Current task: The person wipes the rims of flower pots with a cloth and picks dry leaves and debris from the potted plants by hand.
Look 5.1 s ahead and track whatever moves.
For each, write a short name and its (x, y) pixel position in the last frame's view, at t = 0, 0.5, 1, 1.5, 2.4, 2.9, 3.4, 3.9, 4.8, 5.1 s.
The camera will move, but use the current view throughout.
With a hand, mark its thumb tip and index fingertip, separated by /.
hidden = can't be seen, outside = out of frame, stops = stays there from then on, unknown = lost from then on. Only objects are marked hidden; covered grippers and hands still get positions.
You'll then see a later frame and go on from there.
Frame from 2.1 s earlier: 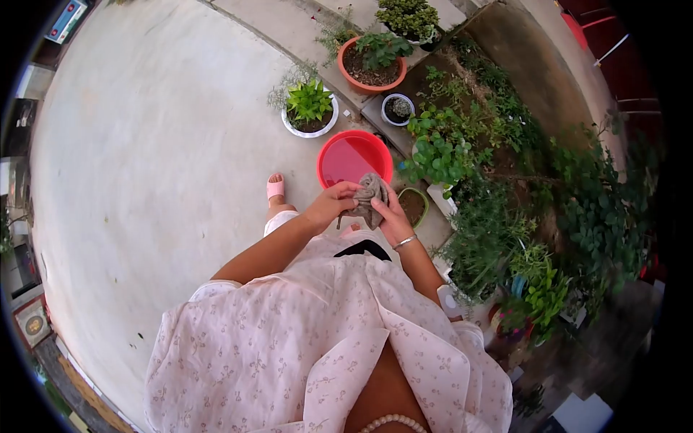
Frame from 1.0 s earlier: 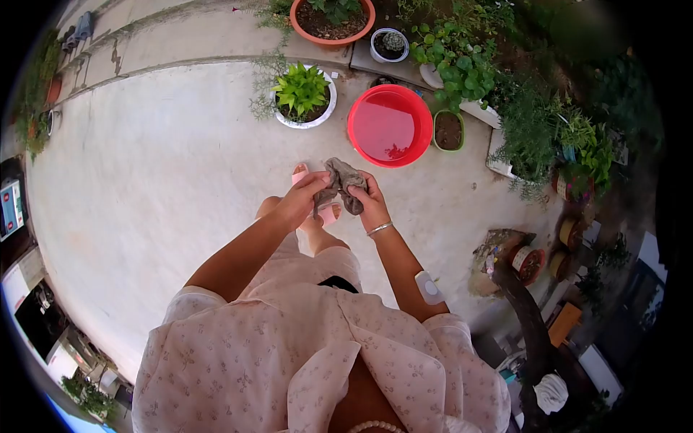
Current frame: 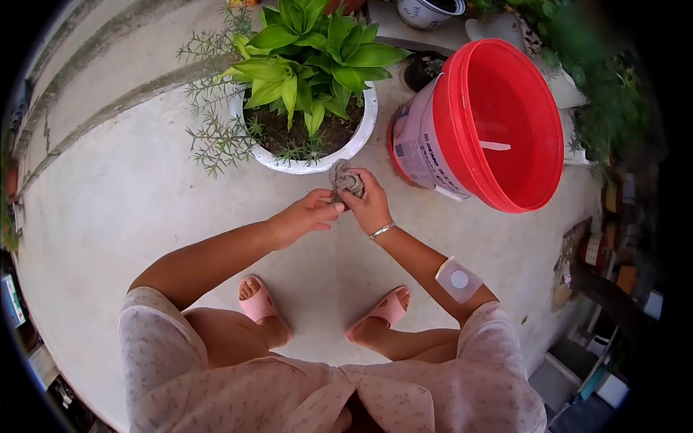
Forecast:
grey-brown cloth: (345, 182) (289, 225) (272, 236) (233, 215) (233, 150) (259, 89) (257, 181) (235, 133) (246, 158) (246, 161)
white flower pot with leafy green plant: (306, 114) (299, 111) (306, 108) (292, 117) (293, 109) (300, 110) (302, 109) (305, 107) (301, 88) (300, 87)
left hand: (337, 207)/(335, 198) (282, 213)/(299, 208) (264, 228)/(280, 221) (222, 215)/(239, 203) (250, 152)/(238, 135) (266, 102)/(266, 95) (247, 171)/(256, 164) (236, 103)/(241, 96) (245, 128)/(249, 125) (244, 132)/(248, 131)
right hand: (343, 191)/(350, 172) (367, 120)/(367, 113) (362, 101)/(366, 94) (348, 157)/(357, 163) (329, 163)/(326, 169) (332, 161)/(324, 161) (320, 161)/(321, 159) (335, 154)/(339, 145) (358, 85)/(358, 78) (363, 75)/(370, 75)

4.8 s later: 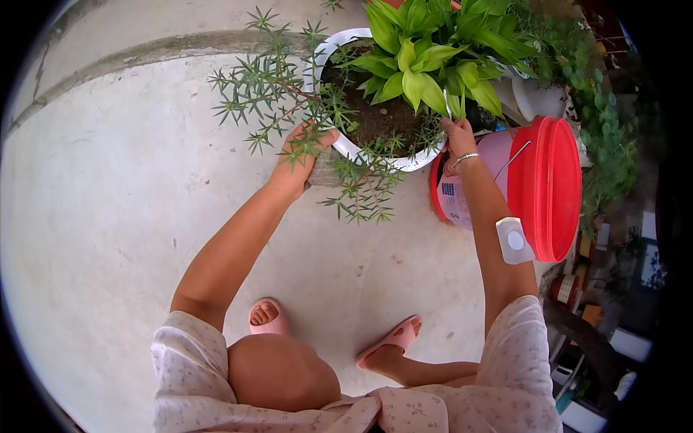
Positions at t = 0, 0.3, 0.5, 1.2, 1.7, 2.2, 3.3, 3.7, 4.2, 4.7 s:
grey-brown cloth: (324, 169) (326, 174) (322, 180) (255, 142) (299, 105) (339, 150) (382, 195) (390, 221) (430, 162) (392, 164)
left hand: (336, 133)/(332, 130) (336, 139)/(332, 136) (325, 147)/(327, 143) (234, 129)/(241, 127) (319, 93)/(313, 81) (344, 154)/(330, 143) (371, 190)/(360, 162) (383, 241)/(394, 207) (389, 210)/(406, 163) (405, 220)/(417, 172)
right hand: (442, 120)/(440, 112) (454, 114)/(452, 113) (450, 130)/(451, 122) (345, 142)/(353, 137) (345, 154)/(346, 129) (350, 155)/(349, 128) (413, 231)/(419, 217) (404, 216)/(391, 202) (428, 164)/(433, 163) (392, 164)/(399, 157)

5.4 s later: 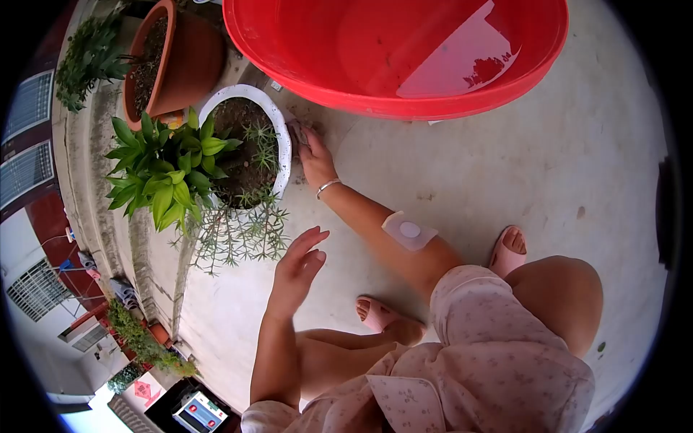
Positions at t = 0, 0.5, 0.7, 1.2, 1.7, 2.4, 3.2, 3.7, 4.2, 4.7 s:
grey-brown cloth: (299, 135) (276, 88) (249, 89) (313, 162) (302, 197) (317, 149) (312, 236) (283, 309) (324, 278) (305, 272)
left hand: (322, 255)/(325, 236) (311, 276)/(315, 256) (222, 283)/(227, 265) (219, 233)/(222, 226) (214, 217)/(219, 201) (217, 206)/(223, 195) (197, 255)/(199, 246) (299, 313)/(257, 294) (329, 289)/(319, 266) (313, 284)/(300, 264)
right hand: (302, 143)/(302, 124) (278, 80)/(283, 59) (248, 85)/(254, 76) (293, 138)/(299, 138) (270, 171)/(283, 176) (285, 136)/(294, 135) (283, 222)/(297, 220) (256, 280)/(258, 282) (242, 243)/(246, 234) (249, 227)/(253, 219)

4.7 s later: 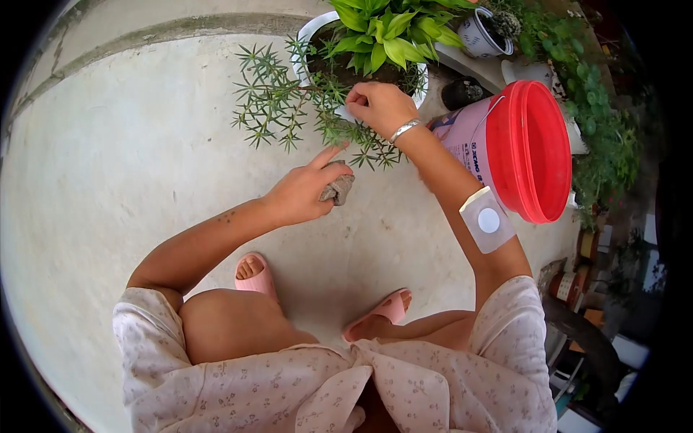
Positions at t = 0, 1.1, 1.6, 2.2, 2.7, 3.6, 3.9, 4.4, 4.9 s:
grey-brown cloth: (338, 186) (334, 193) (331, 197) (323, 202) (301, 206) (410, 216) (414, 217) (377, 200) (332, 155)
left hand: (325, 202)/(344, 177) (323, 209)/(341, 181) (319, 214)/(337, 185) (317, 211)/(333, 185) (302, 214)/(320, 188) (305, 47)/(318, 44) (305, 41)/(312, 40) (300, 32)/(302, 28) (312, 38)/(305, 37)
right hand: (353, 105)/(355, 105) (346, 86)/(354, 86) (325, 79)/(323, 73) (319, 75)/(325, 74) (346, 174)/(344, 158) (418, 233)/(405, 191) (423, 228)/(412, 193) (383, 215)/(369, 171) (337, 155)/(329, 123)

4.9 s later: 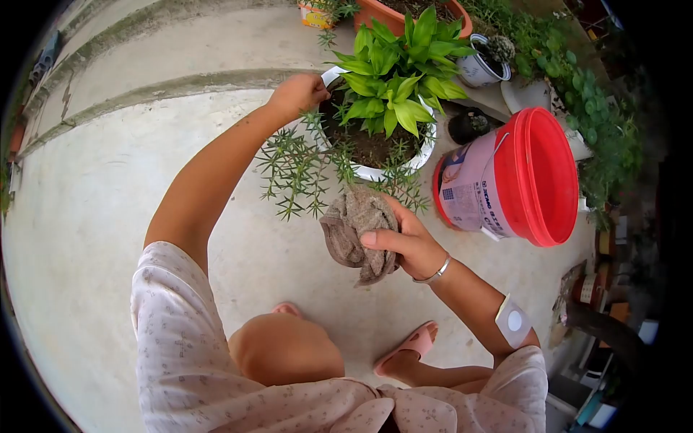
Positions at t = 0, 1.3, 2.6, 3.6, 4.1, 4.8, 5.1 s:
grey-brown cloth: (360, 233) (284, 125) (495, 260) (471, 269) hidden (510, 76) (461, 67)
left hand: (323, 99)/(315, 97) (284, 124)/(291, 118) (504, 262)/(493, 247) (487, 308)/(463, 268) unknown
right hand: (366, 237)/(353, 199) (447, 274)/(439, 267) (501, 282)/(478, 263) (466, 279)/(467, 241) (650, 301)/(606, 264) (523, 74)/(515, 85) (469, 61)/(469, 76)

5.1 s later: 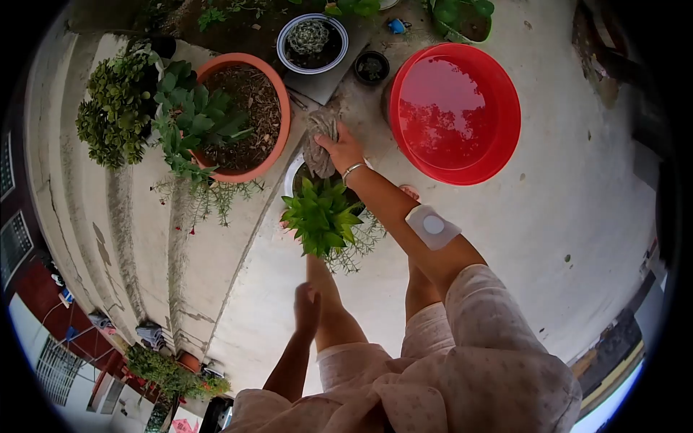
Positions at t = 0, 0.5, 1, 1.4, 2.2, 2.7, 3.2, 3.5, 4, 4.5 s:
grey-brown cloth: (321, 141) (284, 84) (291, 102) (296, 85) (253, 195) (218, 282) (249, 284) (276, 285) (276, 285) (237, 292)
left hand: (315, 294)/(312, 285) (296, 292)/(298, 284) (295, 283)/(297, 275) (289, 284)/(290, 277) (277, 303)/(275, 295) (218, 294)/(222, 281) (246, 285)/(246, 277) (273, 287)/(273, 278) (274, 285)/(273, 277) (233, 293)/(235, 284)
right hand: (318, 133)/(329, 120) (289, 85)/(292, 72) (288, 108)/(294, 99) (286, 98)/(284, 109) (260, 198)/(258, 194) (223, 293)/(222, 280) (193, 149)/(196, 137) (198, 126)/(199, 125) (248, 121)/(255, 112) (203, 203)/(204, 198)

